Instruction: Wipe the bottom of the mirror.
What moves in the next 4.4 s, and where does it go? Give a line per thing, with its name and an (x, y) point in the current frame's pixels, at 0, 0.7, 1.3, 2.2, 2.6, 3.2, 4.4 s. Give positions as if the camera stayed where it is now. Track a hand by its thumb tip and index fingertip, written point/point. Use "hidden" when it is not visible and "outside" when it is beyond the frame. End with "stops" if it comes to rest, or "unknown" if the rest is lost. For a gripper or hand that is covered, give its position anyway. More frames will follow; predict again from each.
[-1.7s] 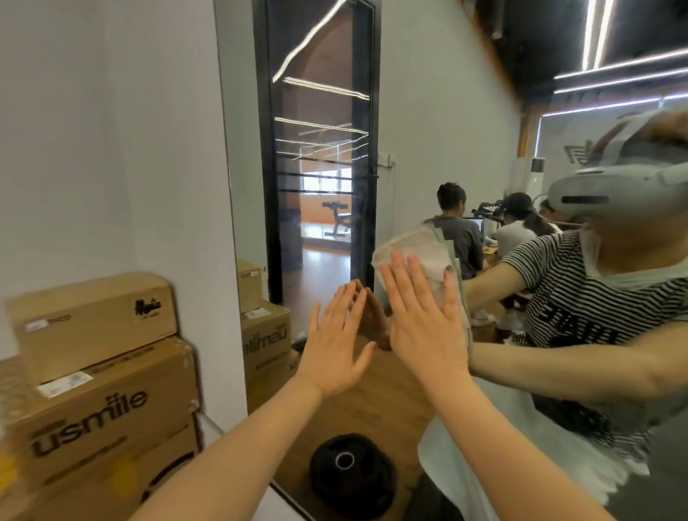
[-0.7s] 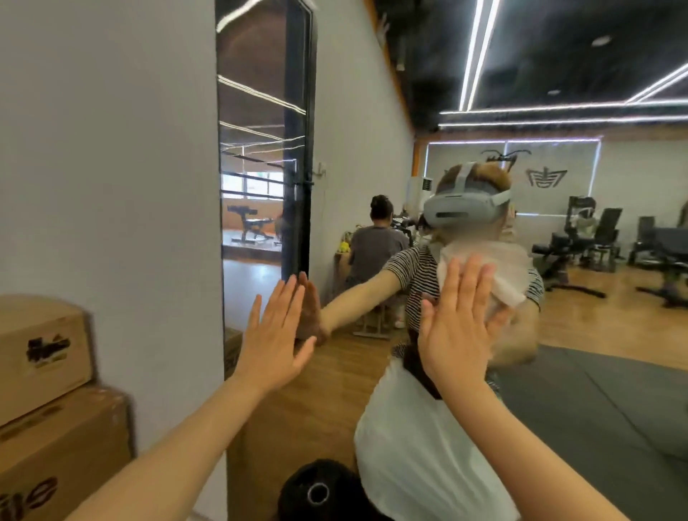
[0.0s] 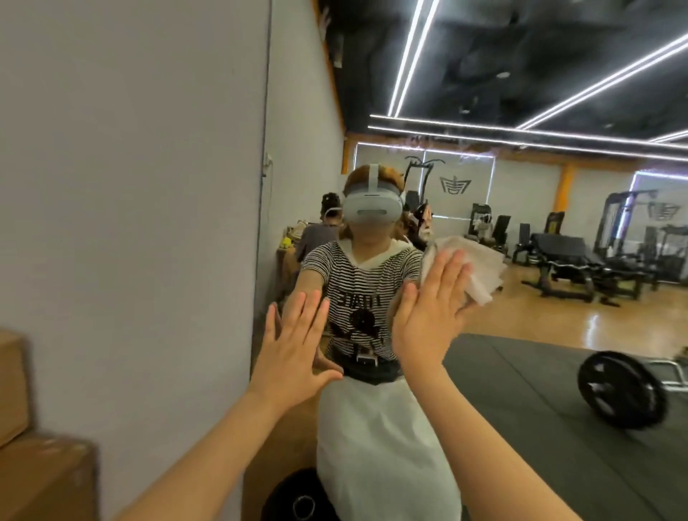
white cleaning cloth: (464, 271) (508, 169) (521, 116) (272, 301) (287, 267) (289, 342) (472, 369)
left hand: (344, 375)/(321, 294) (342, 378)/(296, 290) (343, 395)/(295, 293) (301, 386)/(241, 330) (296, 379)/(233, 328) (263, 367)/(253, 317) (312, 356)/(300, 310)
right hand: (415, 281)/(450, 249) (472, 183)/(508, 148) (482, 142)/(513, 95) (267, 345)/(250, 315) (276, 305)/(269, 264) (275, 369)/(264, 329) (447, 381)/(463, 338)

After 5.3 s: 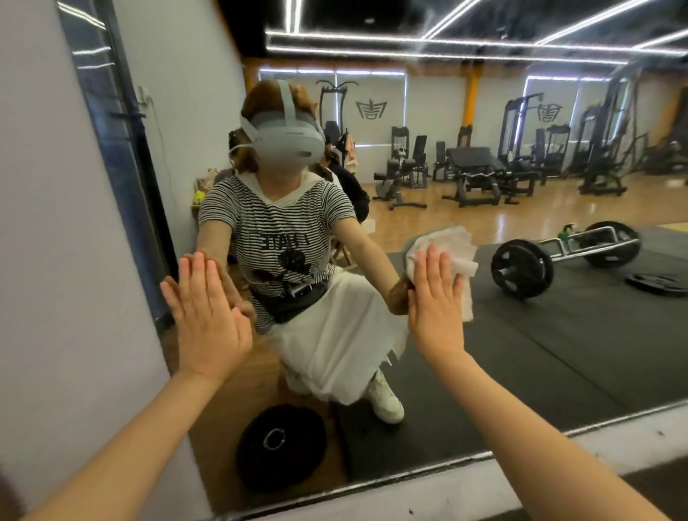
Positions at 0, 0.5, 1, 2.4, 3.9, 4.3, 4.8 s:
white cleaning cloth: (441, 269) (442, 256) (439, 257) (564, 254) (604, 250) (527, 263) (625, 245)
left hand: (237, 299)/(206, 253) (382, 281)/(381, 231) (379, 284)/(384, 234) (455, 311)/(443, 232) (463, 295)/(440, 232) (465, 297)/(441, 232) (468, 299)/(437, 234)
right hand: (415, 288)/(426, 247) (420, 287)/(425, 242) (422, 286)/(425, 250) (547, 283)/(550, 245) (580, 276)/(584, 239) (524, 298)/(500, 263) (610, 278)/(600, 239)

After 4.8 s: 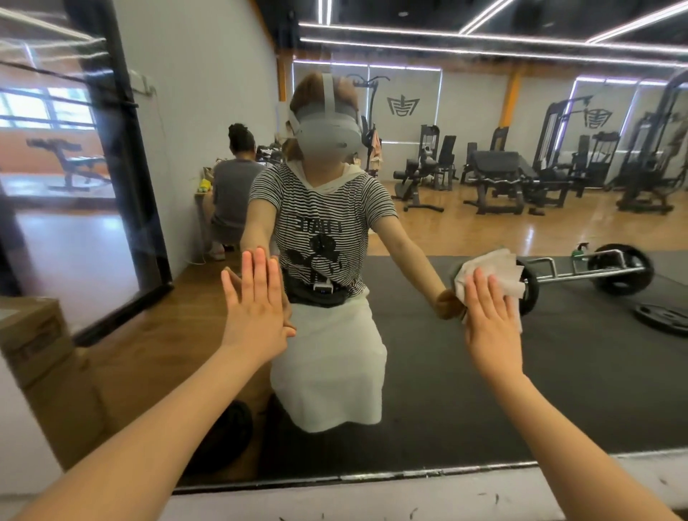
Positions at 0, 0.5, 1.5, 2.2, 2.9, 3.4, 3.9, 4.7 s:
white cleaning cloth: (490, 283) (491, 283) (476, 279) (533, 284) (518, 277) (608, 280) (615, 276) (616, 292)
left hand: (304, 321)/(259, 254) (341, 329)/(336, 258) (399, 348)/(416, 259) (410, 349)/(407, 259) (427, 333)/(426, 256) (421, 338)/(417, 262) (549, 337)/(555, 254) (544, 340)/(556, 254)
right hand: (472, 316)/(468, 273) (473, 323)/(472, 273) (464, 310)/(466, 276) (523, 314)/(528, 281) (508, 304)/(503, 272) (571, 302)/(594, 263) (585, 302)/(601, 270) (602, 320)/(609, 294)

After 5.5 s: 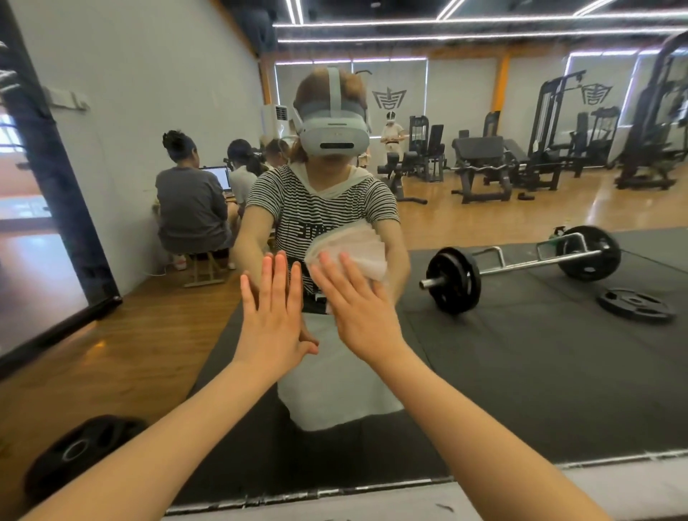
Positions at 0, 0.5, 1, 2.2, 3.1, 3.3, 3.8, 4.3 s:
white cleaning cloth: (347, 256) (460, 270) (456, 291) (461, 289) (454, 294) (475, 293) (555, 280) (577, 260)
left hand: (318, 355)/(290, 255) (324, 350)/(283, 257) (327, 344)/(278, 258) (375, 355)/(362, 265) (419, 352)/(391, 271) (422, 356)/(388, 271) (436, 331)/(402, 265) (482, 331)/(454, 255)
right hand: (334, 300)/(315, 261) (428, 296)/(436, 255) (432, 318)/(438, 276) (434, 322)/(437, 283) (444, 329)/(438, 287) (473, 326)/(460, 288) (527, 312)/(527, 272) (564, 293)/(557, 253)

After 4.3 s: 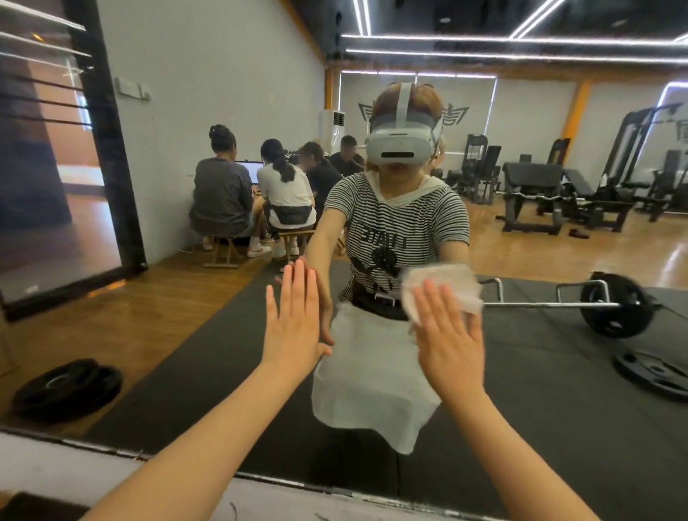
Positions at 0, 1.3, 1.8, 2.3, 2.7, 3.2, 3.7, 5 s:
white cleaning cloth: (442, 293) (415, 302) (589, 308) (432, 283) (579, 306) (574, 321) stops
left hand: (338, 345)/(301, 263) (331, 371)/(306, 270) (342, 349)/(302, 269) (327, 375)/(304, 272) (363, 358)/(326, 272) (480, 354)/(502, 285) (481, 317)/(511, 263) (475, 321)/(500, 274)
right hand: (425, 324)/(422, 282) (409, 335)/(382, 303) (546, 317)/(571, 289) (427, 320)/(405, 281) (538, 331)/(553, 290) (564, 343)/(565, 286) (556, 338)/(566, 285) (539, 348)/(537, 307)

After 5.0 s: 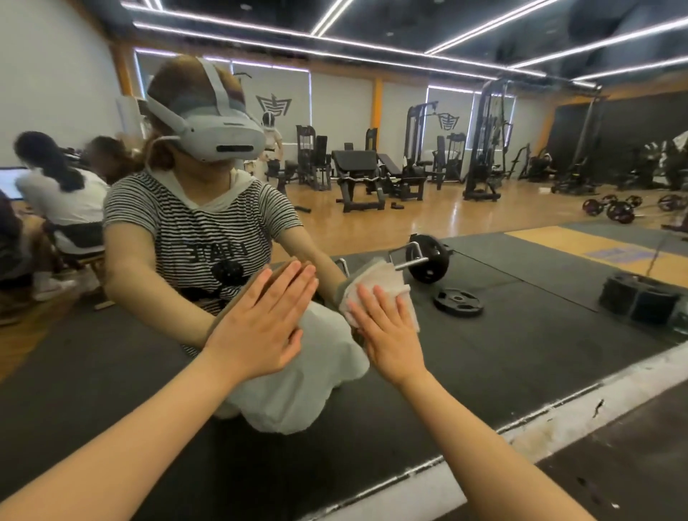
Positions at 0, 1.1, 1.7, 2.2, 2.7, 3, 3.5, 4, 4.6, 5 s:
white cleaning cloth: (378, 297) (443, 286) (448, 289) (531, 272) (482, 277) (536, 273) (495, 271) (480, 289) (523, 281) (523, 278)
left hand: (297, 323)/(309, 269) (393, 336)/(390, 259) (406, 323)/(408, 261) (403, 329)/(405, 263) (406, 346)/(395, 259) (394, 346)/(388, 269) (388, 351)/(394, 263) (395, 344)/(404, 261) (409, 331)/(414, 265) (468, 331)/(484, 273)
right hand: (362, 327)/(348, 292) (429, 314)/(430, 284) (432, 316)/(431, 288) (511, 287)/(518, 260) (474, 307)/(466, 271) (516, 288)/(520, 260) (493, 305)/(475, 270) (453, 325)/(460, 279) (509, 316)/(508, 272) (514, 318)/(506, 280)

